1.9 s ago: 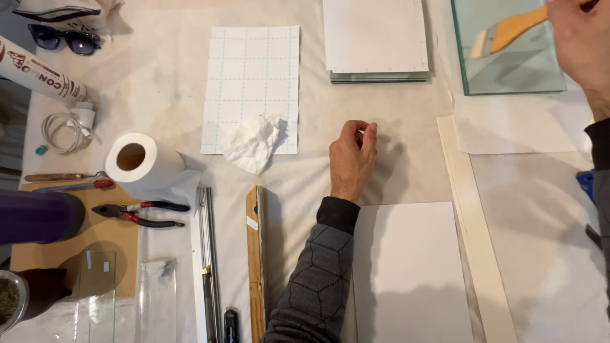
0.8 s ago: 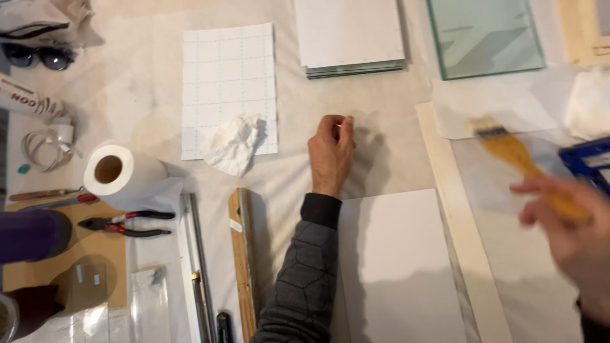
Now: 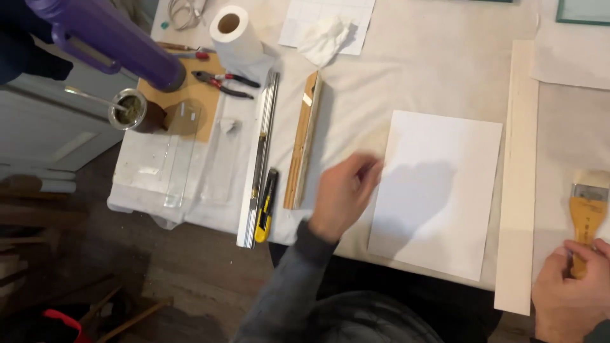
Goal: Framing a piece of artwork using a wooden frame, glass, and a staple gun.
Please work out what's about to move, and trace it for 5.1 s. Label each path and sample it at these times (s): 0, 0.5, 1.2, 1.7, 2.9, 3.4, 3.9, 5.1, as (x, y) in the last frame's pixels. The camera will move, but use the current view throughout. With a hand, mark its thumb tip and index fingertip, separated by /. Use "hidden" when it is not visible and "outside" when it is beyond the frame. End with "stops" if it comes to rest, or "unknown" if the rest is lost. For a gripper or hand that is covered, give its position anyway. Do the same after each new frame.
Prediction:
flat paintbrush with orange wooden handle: (587, 217) (579, 209) (581, 209) (564, 203) (587, 216) stops
crumpled white tissue: (324, 39) (324, 39) (449, 14) (509, 36) (520, 16) (489, 24) (358, 257) (359, 293)
light wooden picture frame: outside outside outside outside outside hidden hidden (413, 179)
left hand: (377, 163)/(374, 158) (306, 143)/(301, 133) (415, 29)/(416, 21) (499, 17)/(508, 21) outside/(495, 10) outside/(478, 9) (355, 222)/(357, 212) (356, 241)/(354, 228)
right hand: (563, 264)/(567, 259) (560, 263)/(562, 258) (557, 245)/(572, 238) (547, 235)/(561, 228) outside unknown

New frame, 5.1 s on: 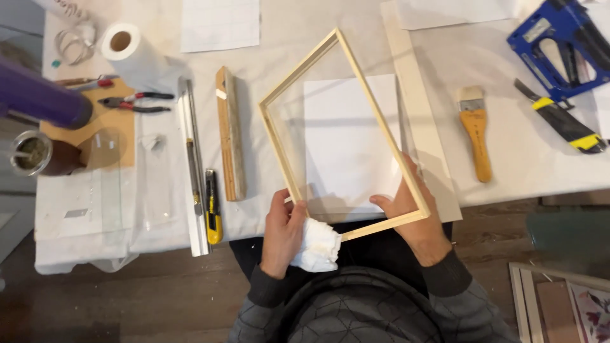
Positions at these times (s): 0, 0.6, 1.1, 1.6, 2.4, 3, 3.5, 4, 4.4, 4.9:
crumpled white tissue: (317, 246) (319, 224) (302, 212) (293, 204) (292, 212) (306, 242) (323, 209) (328, 211) (329, 211) (327, 229)
light wooden picture frame: (343, 138) (354, 148) (362, 146) (362, 146) (355, 139) (354, 126) (336, 116) (342, 119) (352, 122) (344, 141)
plain white sheet of paper: (351, 143) (558, 101) (362, 35) outside (230, 20) stops
left hand: (303, 201)/(300, 192) (305, 182)/(297, 173) (282, 179)/(286, 180) (272, 174)/(277, 181) (273, 177)/(270, 174) (301, 206)/(297, 186) (314, 170)/(307, 167) (324, 171)/(318, 170) (327, 172)/(320, 172) (325, 194)/(316, 191)
right hand: (372, 198)/(408, 153) (590, 186)/(575, 186) (404, 86)/(398, 80) (258, 4)/(258, 5) (319, 224)/(324, 195) (404, 191)/(390, 189) (417, 150)/(410, 138) (422, 186)/(443, 158) (426, 194)/(444, 170) (428, 197)/(442, 174)

